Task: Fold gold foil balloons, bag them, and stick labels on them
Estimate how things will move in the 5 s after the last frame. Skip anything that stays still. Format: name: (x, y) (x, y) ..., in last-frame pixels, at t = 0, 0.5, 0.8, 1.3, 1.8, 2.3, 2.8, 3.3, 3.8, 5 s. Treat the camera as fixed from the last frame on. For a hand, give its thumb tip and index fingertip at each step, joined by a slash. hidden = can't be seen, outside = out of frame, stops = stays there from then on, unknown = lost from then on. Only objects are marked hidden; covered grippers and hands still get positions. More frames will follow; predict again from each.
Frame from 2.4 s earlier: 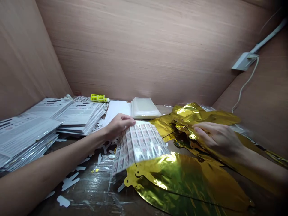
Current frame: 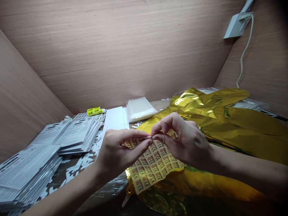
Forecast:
sheet of CE stickers: (152, 162) (154, 163) (152, 161) (153, 163) (154, 164) (153, 167) (153, 167) (154, 169) (156, 171) hidden
small CE sticker: hidden hidden hidden hidden hidden hidden hidden (150, 140) (152, 137) (134, 152)
left hand: (151, 142)/(151, 138) (148, 141)/(150, 134) (149, 141)/(151, 137) (150, 143)/(152, 142) (153, 145)/(151, 138) (153, 143)/(152, 139) (152, 142)/(153, 142) (153, 142)/(153, 143) (143, 130)/(142, 138) unknown
right hand: (158, 135)/(162, 135) (155, 136)/(163, 133) (157, 137)/(162, 132) (163, 138)/(169, 147) (163, 135)/(167, 147) (160, 137)/(163, 143) (156, 137)/(157, 138) (155, 137)/(155, 137) (159, 137)/(165, 140) (135, 153)/(138, 143)

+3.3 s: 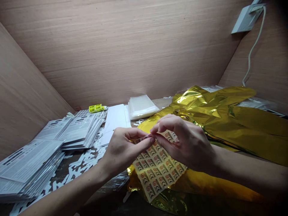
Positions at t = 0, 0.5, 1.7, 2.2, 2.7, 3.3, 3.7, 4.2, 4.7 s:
sheet of CE stickers: (157, 166) (158, 168) hidden (126, 124) (126, 125) (126, 128) (127, 127) (126, 128) (120, 123)
gold foil balloon: (207, 184) (207, 184) (207, 184) (207, 184) (207, 184) (185, 166) (192, 177) (201, 174) (199, 172)
small CE sticker: (153, 137) (155, 134) (135, 149) (135, 149) (135, 148) hidden hidden hidden hidden
left hand: (155, 140)/(156, 140) (145, 127)/(144, 135) unknown
right hand: (157, 135)/(158, 134) (162, 134)/(168, 137) (136, 150)/(139, 140) (136, 149)/(139, 140) (137, 148)/(138, 141) (134, 148)/(137, 147) (158, 197)/(154, 192) (170, 196)/(155, 183) (157, 159)/(164, 163)

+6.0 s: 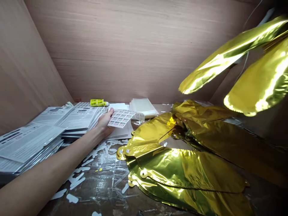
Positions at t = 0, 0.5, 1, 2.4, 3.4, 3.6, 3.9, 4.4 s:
sheet of CE stickers: (124, 118) (125, 122) (143, 140) (161, 146) (164, 150) (164, 149) (164, 153) (161, 150)
left hand: (114, 110)/(117, 109) (117, 110)/(119, 113) (138, 117)/(136, 123) (158, 133)/(155, 127) (156, 137)/(161, 130) (157, 135)/(159, 131) (159, 133)/(155, 134) (154, 130)/(157, 131)

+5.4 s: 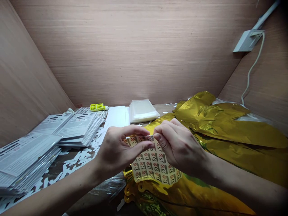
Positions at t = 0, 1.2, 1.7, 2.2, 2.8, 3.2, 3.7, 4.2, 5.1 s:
sheet of CE stickers: (152, 161) (150, 158) (150, 159) (150, 158) (148, 162) (150, 167) (148, 164) (149, 166) (126, 122)
small CE sticker: hidden hidden hidden hidden hidden hidden hidden (151, 143) (140, 155)
left hand: (153, 144)/(151, 136) (157, 145)/(158, 138) (157, 144)/(156, 138) (158, 143)/(157, 139) (156, 142)/(155, 147) (149, 138)/(152, 148) (152, 144)/(153, 145) (153, 146)/(153, 149) (110, 112)/(113, 114)
right hand: (157, 135)/(156, 140) (158, 139)/(160, 143) (158, 139)/(162, 146) (158, 137)/(159, 139) (155, 138)/(152, 137) (154, 138)/(153, 139) (155, 140)/(154, 139) (157, 142)/(154, 138) (144, 154)/(149, 147)

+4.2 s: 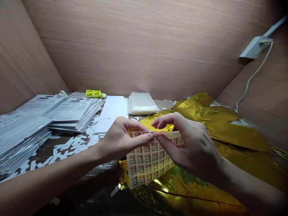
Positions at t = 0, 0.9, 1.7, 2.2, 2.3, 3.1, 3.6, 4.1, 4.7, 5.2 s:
sheet of CE stickers: (149, 156) (125, 112) (128, 114) (128, 114) stops
small CE sticker: (153, 133) (140, 145) (134, 147) (138, 149) (135, 149) (131, 148) (131, 149) (131, 151) (133, 148) (132, 148)
left hand: (155, 137)/(154, 140) (108, 99)/(112, 102) (110, 102)/(114, 104) (111, 102)/(114, 105) (111, 102)/(115, 105) (112, 101)/(115, 106) (113, 101)/(115, 106) (113, 100)/(115, 106) (113, 102)/(116, 109) (113, 102)/(116, 109)
right hand: (160, 134)/(158, 128) (144, 144)/(150, 138) (135, 147)/(136, 146) (138, 149)/(142, 141) (136, 150)/(139, 141) (134, 148)/(135, 142) (136, 148)/(135, 144) (136, 150)/(134, 147) (134, 149)/(133, 142) (132, 151)/(134, 141)

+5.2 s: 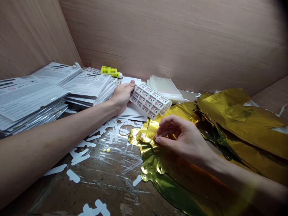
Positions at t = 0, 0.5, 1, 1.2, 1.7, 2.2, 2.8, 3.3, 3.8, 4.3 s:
gold foil balloon: (206, 172) (206, 172) (206, 172) (206, 172) (206, 172) (206, 172) (206, 172) (213, 178) (216, 182) (221, 183)
small CE sticker: (156, 137) (155, 138) (155, 137) (154, 137) (153, 137) (153, 131) (155, 141) hidden hidden hidden
right hand: (157, 140)/(159, 129) (158, 141)/(159, 132) (158, 139)/(158, 132) (158, 140)/(158, 134) (158, 138)/(156, 132) (155, 128)/(157, 128) (157, 136)/(155, 137) (155, 147)/(153, 139) (156, 149)/(151, 139) (189, 201)/(176, 181)

